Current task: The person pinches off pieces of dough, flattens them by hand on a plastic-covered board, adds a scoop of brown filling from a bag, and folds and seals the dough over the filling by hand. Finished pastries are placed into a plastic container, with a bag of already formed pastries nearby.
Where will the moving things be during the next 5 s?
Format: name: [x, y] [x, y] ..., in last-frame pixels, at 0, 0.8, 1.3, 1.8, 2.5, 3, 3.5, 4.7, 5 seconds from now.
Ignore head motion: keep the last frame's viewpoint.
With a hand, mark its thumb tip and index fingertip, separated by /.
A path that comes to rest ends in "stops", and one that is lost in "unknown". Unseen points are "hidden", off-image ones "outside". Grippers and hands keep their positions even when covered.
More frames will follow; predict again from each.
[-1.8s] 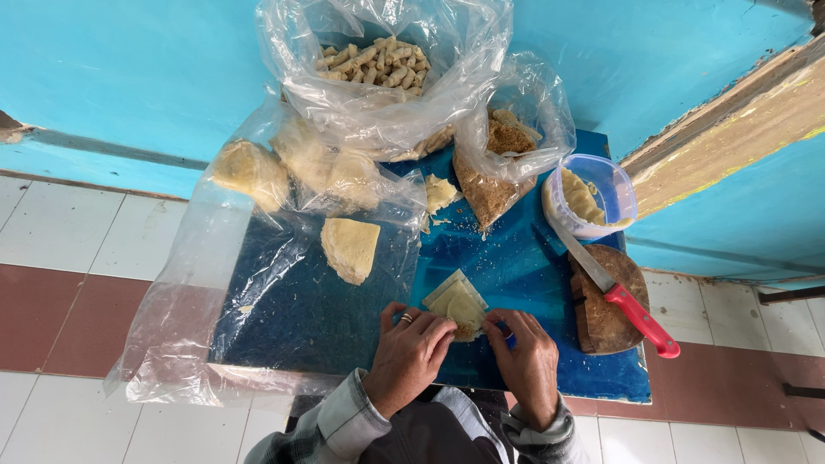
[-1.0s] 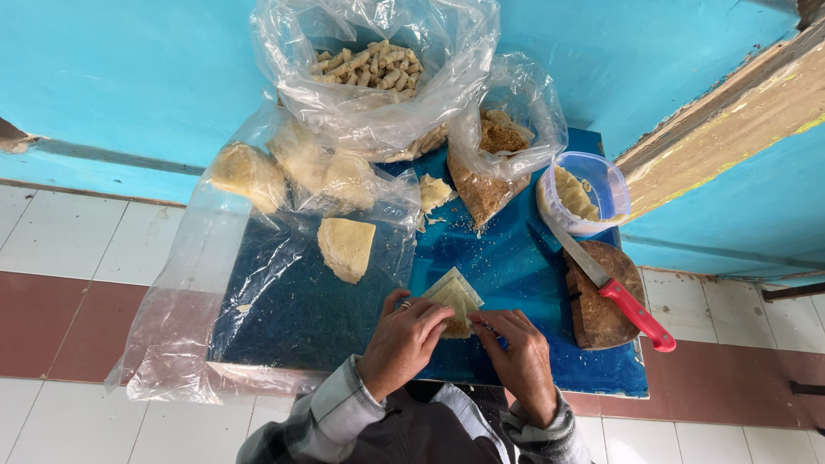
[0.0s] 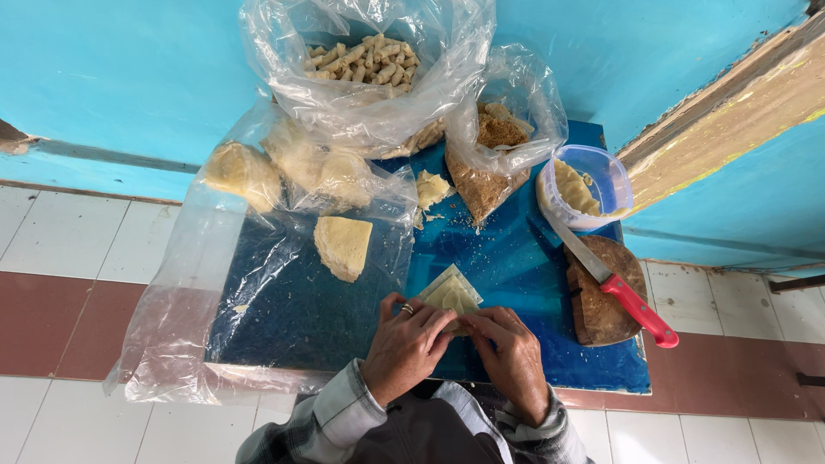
thin pale pastry wrapper: [454, 309] [459, 312] [460, 311] [456, 301] [457, 296] stops
left hand: [450, 337]/[453, 316] [456, 338]/[455, 325] [453, 332]/[453, 326] [453, 316]/[452, 310] [451, 306]/[448, 300] [451, 306]/[446, 308] [448, 315]/[452, 303] [444, 312]/[450, 302] [440, 305]/[443, 301]
right hand: [471, 330]/[465, 314] [489, 332]/[490, 323] [475, 341]/[473, 324] [464, 320]/[464, 312] [462, 319]/[460, 311] [461, 312]/[464, 300] stops

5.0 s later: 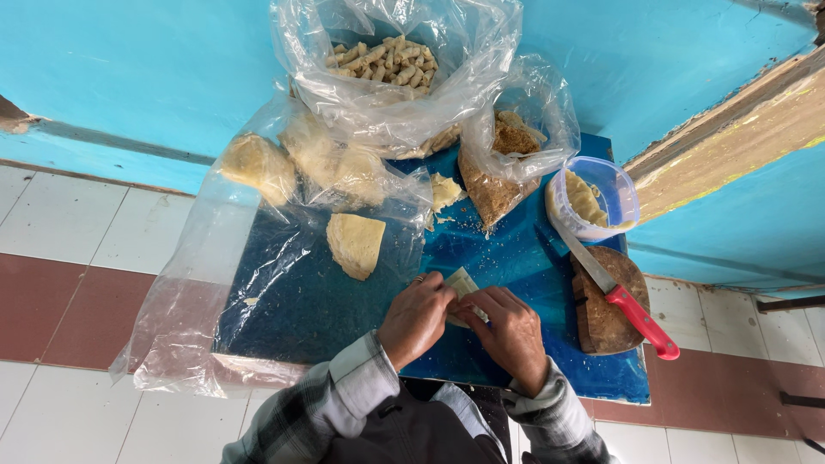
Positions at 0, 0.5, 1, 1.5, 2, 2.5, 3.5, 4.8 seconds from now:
left hand: [445, 307]/[448, 304] [444, 309]/[450, 300] [449, 305]/[456, 292] [456, 291]/[451, 287] [467, 301]/[462, 293] [401, 70]/[402, 13] [436, 317]/[435, 310] [439, 323]/[438, 314]
right hand: [464, 312]/[466, 303] [463, 307]/[467, 297] [466, 301]/[465, 291] [477, 292]/[475, 273] [470, 306]/[471, 278] [599, 200]/[602, 187] [521, 282]/[497, 261] [532, 139]/[538, 144]

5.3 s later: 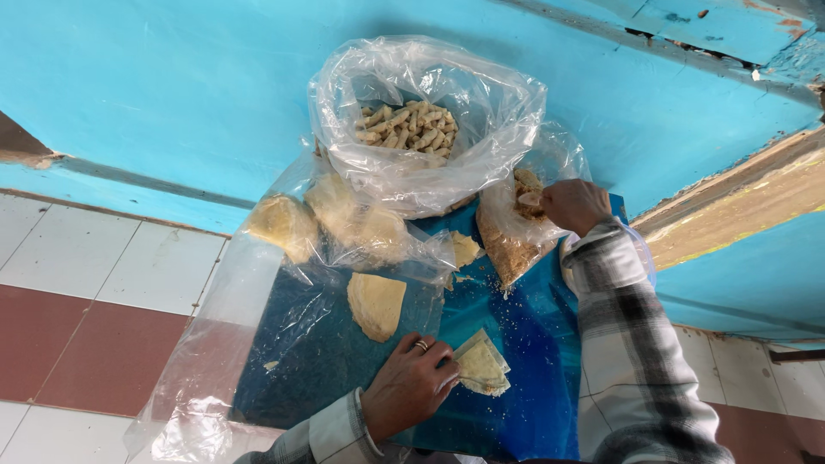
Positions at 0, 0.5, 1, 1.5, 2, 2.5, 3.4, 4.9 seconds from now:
small plastic spoon: [535, 201] [548, 206] [507, 340] [491, 372] hidden hidden [563, 271] hidden
left hand: [455, 385]/[454, 377] [454, 383]/[454, 375] [457, 374]/[462, 353] [471, 375]/[478, 344] [457, 366]/[463, 347] [455, 383]/[456, 367] [450, 364]/[445, 361] [472, 380]/[470, 367]
right hand: [539, 199]/[537, 202] [562, 198]/[558, 204] [520, 346]/[519, 338] [500, 381]/[498, 370] [517, 393]/[511, 377] [526, 396]/[500, 369] [586, 292]/[584, 288] [491, 383]/[499, 370]

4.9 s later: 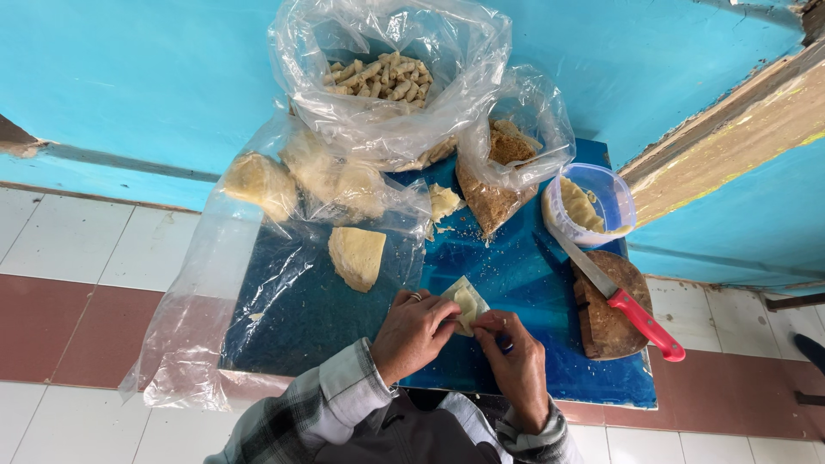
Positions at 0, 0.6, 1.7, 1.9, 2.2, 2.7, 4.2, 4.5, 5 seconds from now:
thin pale pastry wrapper: [464, 311] [465, 303] [462, 300] [462, 301] [463, 298] [462, 299] [462, 293] [465, 288] [467, 288]
left hand: [458, 327]/[456, 315] [450, 316]/[454, 314] [457, 318]/[449, 312] [458, 318]/[451, 314] [455, 312]/[451, 304] [456, 315]/[454, 309] [456, 304]/[454, 293] [459, 295]/[455, 292] [459, 284]/[455, 281]
right hand: [478, 330]/[485, 316] [465, 334]/[464, 314] [467, 313]/[466, 306] [468, 312]/[468, 303] [469, 316]/[469, 311] [466, 308]/[470, 300] [471, 306]/[471, 297] [478, 304]/[470, 289] [469, 301]/[471, 275]

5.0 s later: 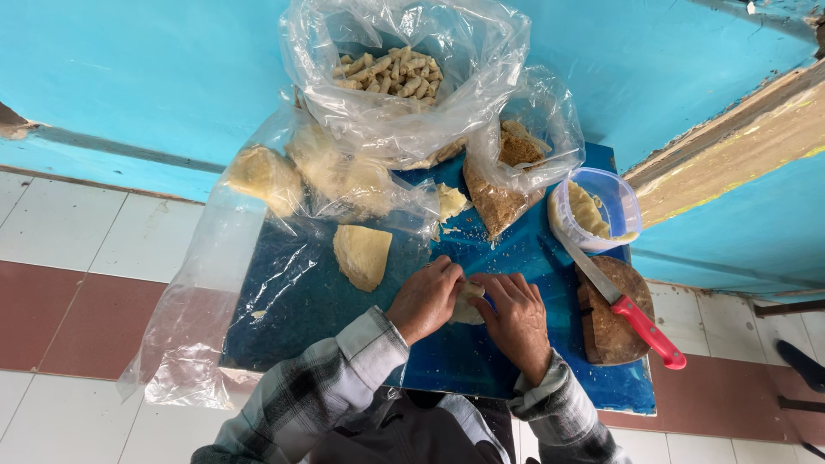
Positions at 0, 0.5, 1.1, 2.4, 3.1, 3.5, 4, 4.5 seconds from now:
thin pale pastry wrapper: [468, 313] [468, 313] [463, 299] [478, 311] stops
left hand: [462, 285]/[458, 282] [474, 279]/[467, 279] [457, 302]/[456, 293] [446, 299]/[450, 299] [460, 331]/[460, 319] [461, 332]/[460, 320] [462, 329]/[462, 326] [454, 324]/[445, 324]
right hand: [471, 303]/[474, 277] [482, 295]/[482, 275] [572, 141]/[587, 129] [589, 248]/[593, 235] [584, 248]/[587, 238] [560, 230]/[570, 210] [564, 243]/[576, 226] [566, 250]/[578, 240]

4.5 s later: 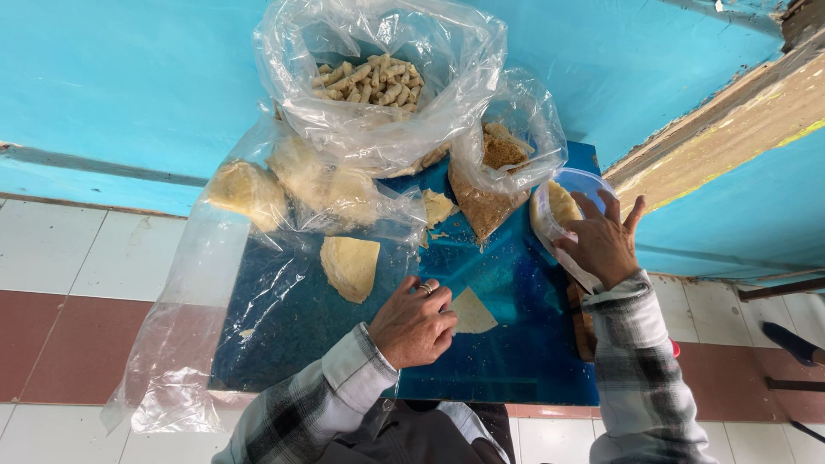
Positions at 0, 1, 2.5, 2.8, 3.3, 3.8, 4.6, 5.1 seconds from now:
left hand: [447, 329]/[438, 330] [452, 329]/[443, 329] [448, 334]/[446, 331] [447, 336]/[444, 334] [449, 339]/[443, 338] [451, 341]/[451, 335] [448, 332]/[449, 328] [441, 315]/[442, 313]
right hand: [554, 248]/[565, 238] [558, 244]/[571, 233] [499, 320]/[466, 299] [511, 330]/[491, 325] [543, 214]/[540, 200] [518, 162]/[531, 151] [533, 147]/[526, 147] [551, 182]/[547, 183]

